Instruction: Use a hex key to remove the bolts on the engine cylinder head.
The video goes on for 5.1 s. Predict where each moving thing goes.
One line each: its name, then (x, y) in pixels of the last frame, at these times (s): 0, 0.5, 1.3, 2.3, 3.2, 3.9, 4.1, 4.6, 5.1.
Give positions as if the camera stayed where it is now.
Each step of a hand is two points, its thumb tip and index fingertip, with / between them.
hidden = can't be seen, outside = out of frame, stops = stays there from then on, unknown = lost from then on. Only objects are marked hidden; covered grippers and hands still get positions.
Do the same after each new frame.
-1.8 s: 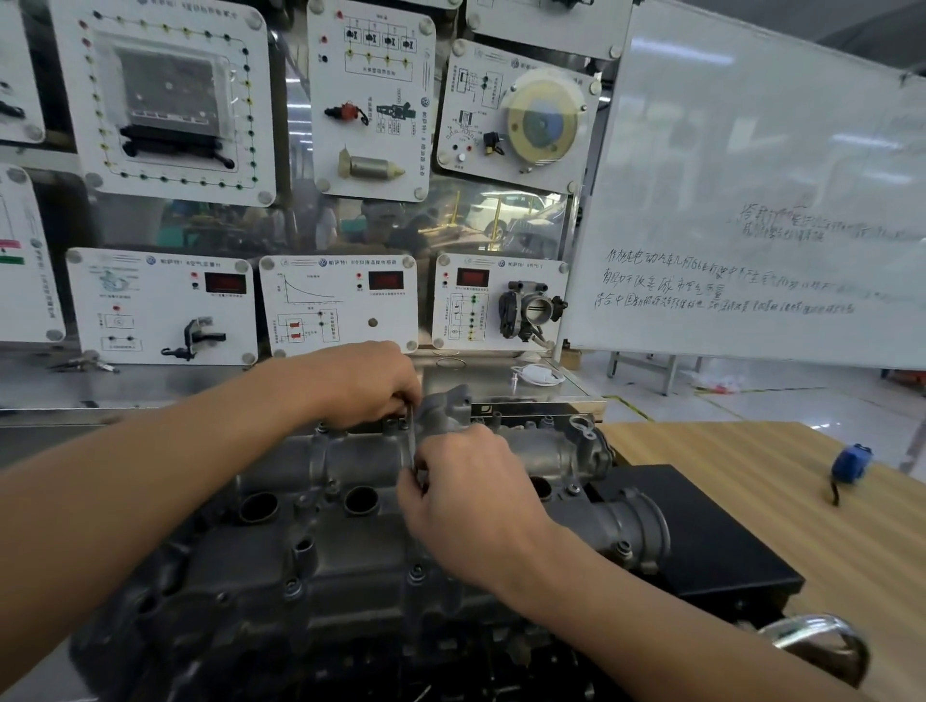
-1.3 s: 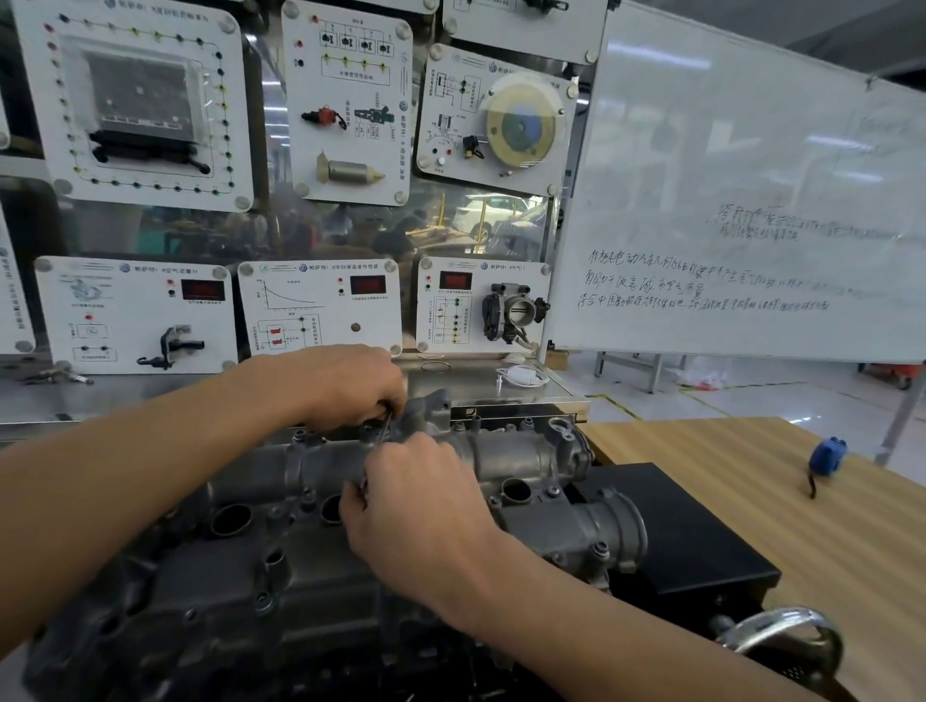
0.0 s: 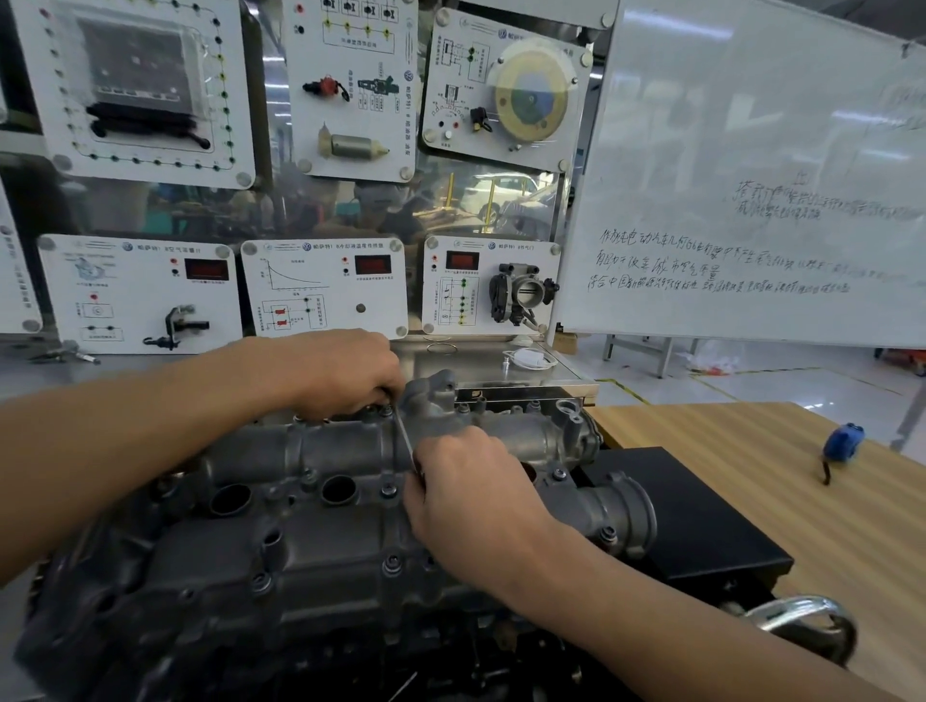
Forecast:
silver L-shaped hex key: (405, 436) (433, 417) (428, 416) (436, 401) (441, 345) (380, 426) (373, 426) stops
left hand: (388, 392)/(385, 406) (387, 397)/(380, 404) (404, 368)/(379, 410) (403, 368)/(390, 397) (396, 346)/(394, 362) (381, 387)/(408, 388) (376, 387)/(404, 389) (395, 380)/(403, 404) (401, 373)/(399, 406)
right hand: (410, 469)/(436, 484) (474, 439)/(482, 453) (451, 431)/(459, 450) (463, 411)/(486, 424) (474, 351)/(498, 360) (355, 454)/(404, 490) (342, 457)/(387, 489) (334, 450)/(369, 488) (345, 452)/(385, 485)

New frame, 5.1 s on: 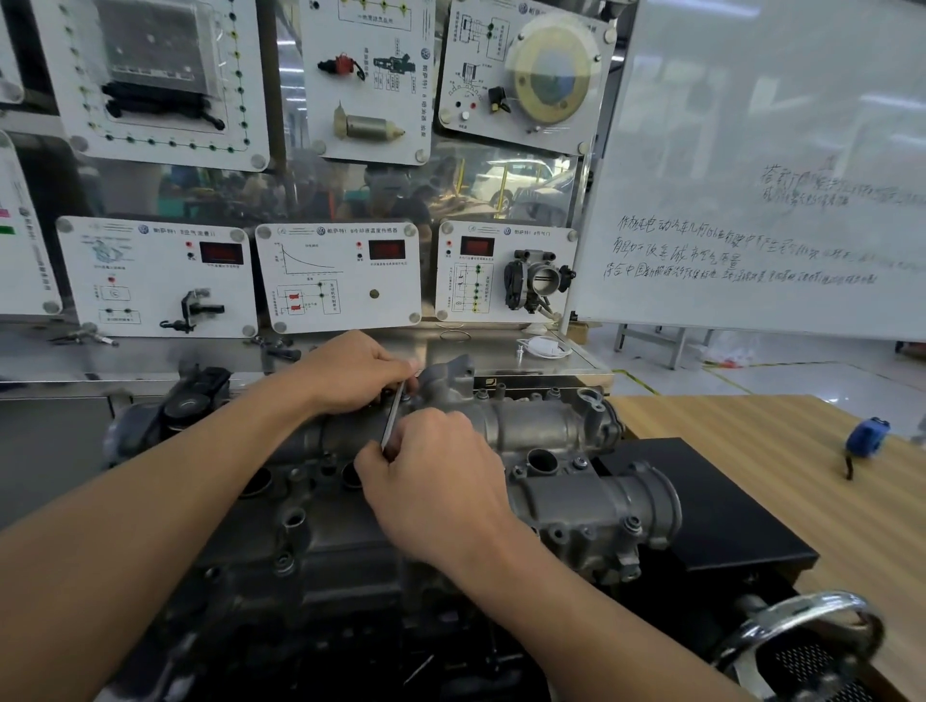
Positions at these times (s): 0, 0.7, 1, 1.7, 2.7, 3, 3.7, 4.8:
silver L-shaped hex key: (392, 415) (384, 400) (393, 393) (386, 392) (466, 348) (508, 353) (486, 407) (466, 383)
left hand: (421, 357)/(418, 391) (423, 361)/(419, 395) (424, 362)/(421, 398) (424, 362)/(421, 395) (415, 337)/(420, 354) (456, 337)/(469, 336) (486, 374)/(507, 371) (489, 379)/(495, 387)
right hand: (366, 435)/(407, 469) (328, 428)/(359, 452) (313, 424)/(340, 443) (307, 434)/(334, 430) (507, 368)/(517, 381) (546, 369)/(554, 388) (474, 428)/(503, 457) (401, 407)/(408, 411)

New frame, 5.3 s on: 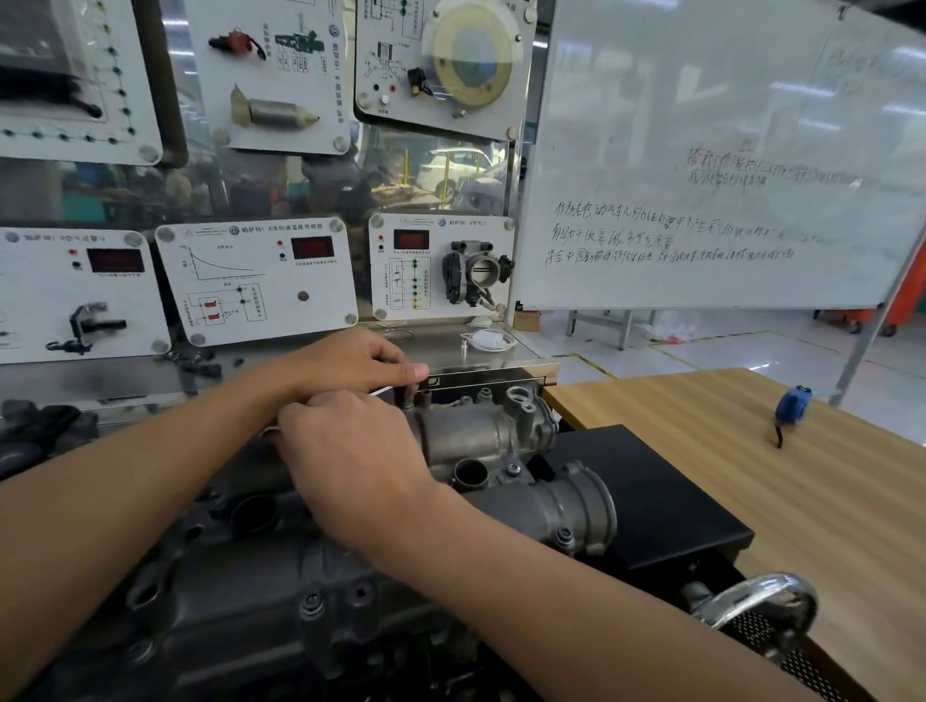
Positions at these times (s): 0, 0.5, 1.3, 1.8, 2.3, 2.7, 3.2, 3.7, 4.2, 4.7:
silver L-shaped hex key: (376, 391) (411, 393) (463, 396) (470, 331) (483, 385) (455, 380) (447, 380) (479, 390) (511, 400) (486, 348)
right hand: (294, 427)/(300, 430) (286, 433)/(311, 439) (492, 403)/(481, 392) (500, 356)/(516, 371) (432, 445)/(436, 448) (393, 406)/(385, 395) (391, 405)/(383, 402) (379, 407)/(385, 408) (526, 441)/(546, 448) (491, 325)/(485, 332)

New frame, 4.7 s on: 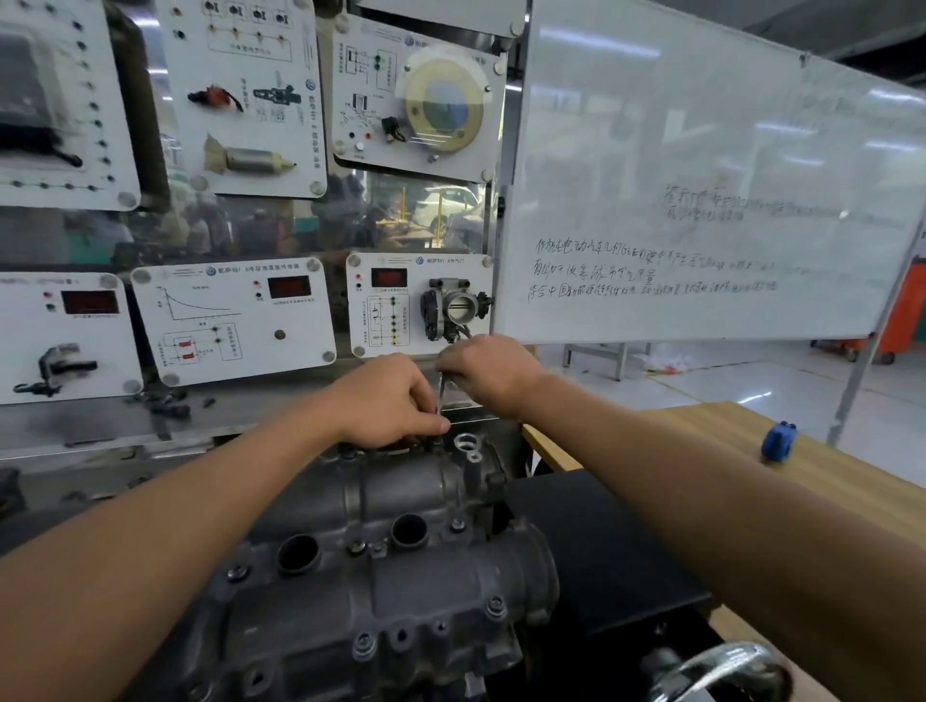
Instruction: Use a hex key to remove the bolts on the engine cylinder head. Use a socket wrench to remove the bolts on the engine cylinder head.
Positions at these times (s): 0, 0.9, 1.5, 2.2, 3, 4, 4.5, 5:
silver L-shaped hex key: (440, 391) (458, 365) outside outside outside hidden hidden hidden
chrome socket extension bar with bit: hidden hidden outside outside outside (179, 437) (199, 445) (211, 451)
left hand: (452, 423)/(436, 432) (433, 352)/(421, 365) outside outside outside (205, 463)/(216, 440) (216, 459)/(234, 431) (223, 467)/(247, 431)
right hand: (448, 367)/(443, 374) (453, 344)/(457, 333) outside outside outside (154, 371)/(157, 391) (182, 348)/(151, 360) (209, 356)/(177, 369)

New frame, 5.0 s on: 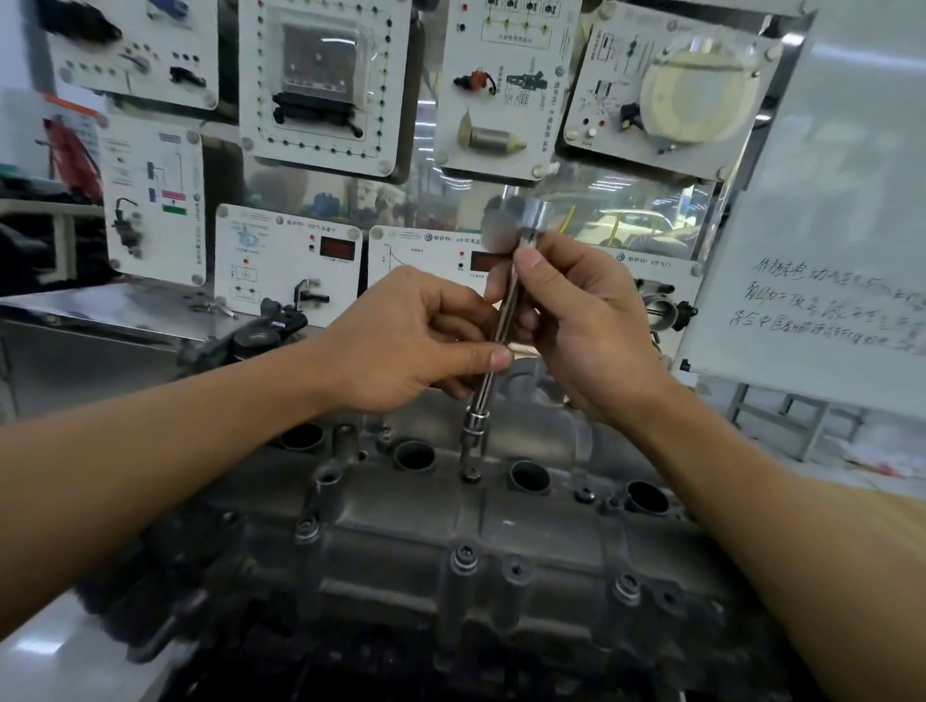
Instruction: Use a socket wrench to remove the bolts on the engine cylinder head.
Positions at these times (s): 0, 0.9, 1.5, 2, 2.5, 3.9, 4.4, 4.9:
left hand: (507, 359)/(518, 339) (521, 383)/(489, 356) (515, 380)/(506, 357) (517, 380)/(516, 371) (512, 380)/(516, 371) (510, 378)/(527, 365) (536, 378)/(528, 360) (530, 395)/(511, 364)
right hand: (517, 251)/(493, 254) (490, 277)/(498, 277) (495, 295)/(500, 277) (495, 289)/(491, 276) (506, 289)/(489, 281) (510, 292)/(489, 284) (502, 291)/(491, 279) (496, 298)/(492, 267)

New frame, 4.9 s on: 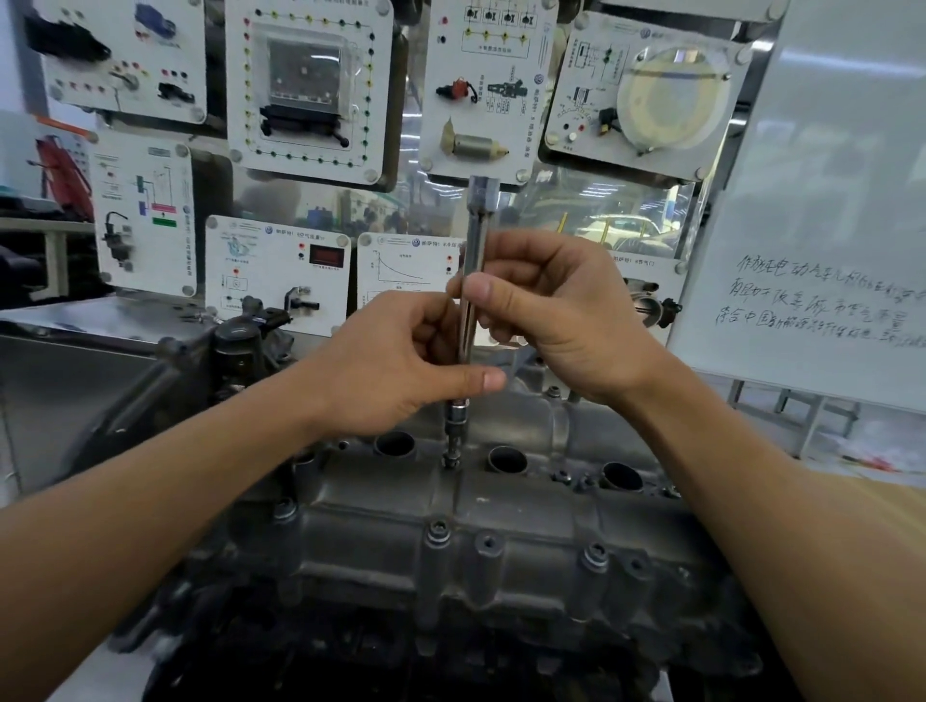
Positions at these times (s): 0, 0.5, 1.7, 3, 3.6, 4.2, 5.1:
chrome socket extension bar with bit: (467, 321) (463, 318) (473, 320) (590, 343) (593, 339) (600, 343) (576, 343)
left hand: (502, 378)/(486, 350) (500, 367)/(503, 352) (509, 376)/(471, 372) (615, 424)/(580, 402) (617, 389)/(617, 370) (616, 376)/(625, 353) (642, 411)/(626, 358)
right hand: (465, 285)/(463, 256) (465, 287)/(455, 265) (465, 293)/(457, 273) (570, 295)/(593, 313) (587, 297)/(603, 265) (608, 283)/(591, 265) (567, 315)/(602, 310)

